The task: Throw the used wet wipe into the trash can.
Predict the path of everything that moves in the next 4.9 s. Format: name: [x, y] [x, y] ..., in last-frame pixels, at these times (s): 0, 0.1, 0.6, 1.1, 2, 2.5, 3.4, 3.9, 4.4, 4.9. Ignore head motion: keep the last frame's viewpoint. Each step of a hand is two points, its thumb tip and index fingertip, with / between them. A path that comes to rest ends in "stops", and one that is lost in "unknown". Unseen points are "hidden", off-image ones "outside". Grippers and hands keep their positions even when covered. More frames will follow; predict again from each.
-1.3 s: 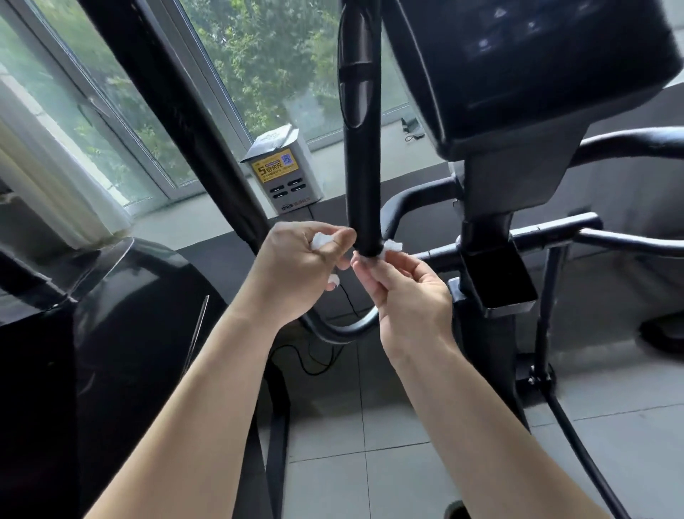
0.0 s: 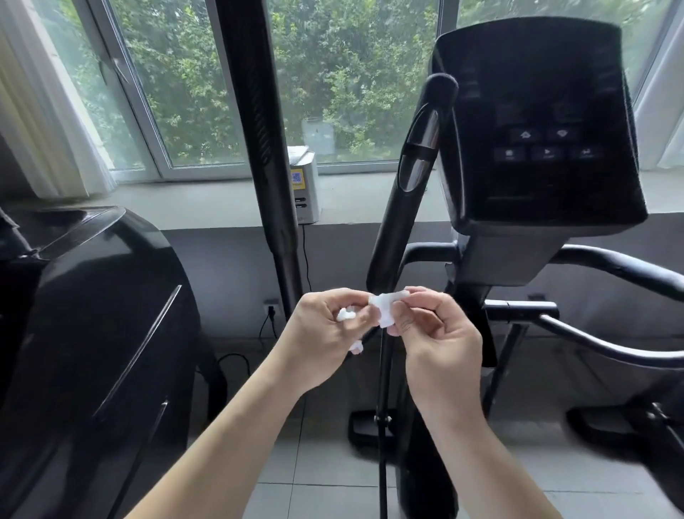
crumpled white wet wipe: [372, 312] [364, 311] [339, 287] [353, 317] [349, 293] [341, 282] [364, 253] [354, 204] [362, 212] [345, 269]
left hand: [375, 307]/[378, 313] [383, 309]/[382, 311] [353, 278]/[359, 285] [354, 307]/[359, 302] [353, 285]/[357, 282] [348, 260]/[354, 262] [361, 253]/[364, 251] [370, 189]/[375, 174] [384, 205]/[387, 191] [365, 264]/[369, 255]
right hand: [398, 302]/[402, 300] [391, 304]/[393, 298] [385, 290]/[376, 287] [385, 317]/[367, 308] [399, 285]/[391, 262] [399, 288]/[387, 265] [409, 261]/[404, 249] [433, 72]/[430, 59] [443, 90]/[435, 78] [392, 246]/[390, 241]

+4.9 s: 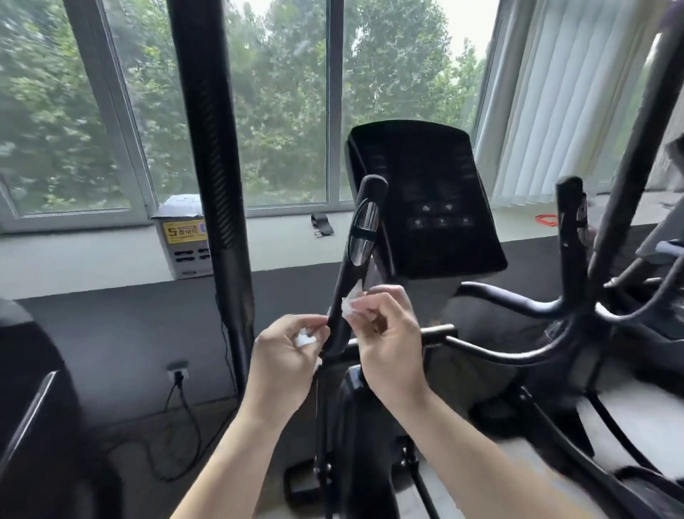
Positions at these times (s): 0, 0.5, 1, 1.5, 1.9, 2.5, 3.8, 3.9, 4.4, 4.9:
crumpled white wet wipe: [307, 338] [301, 381] [350, 517] outside hidden hidden hidden hidden hidden hidden
left hand: [324, 331]/[328, 322] [317, 372]/[322, 364] [354, 507]/[369, 496] outside unknown
right hand: [350, 313]/[349, 311] [334, 372]/[334, 371] outside outside unknown

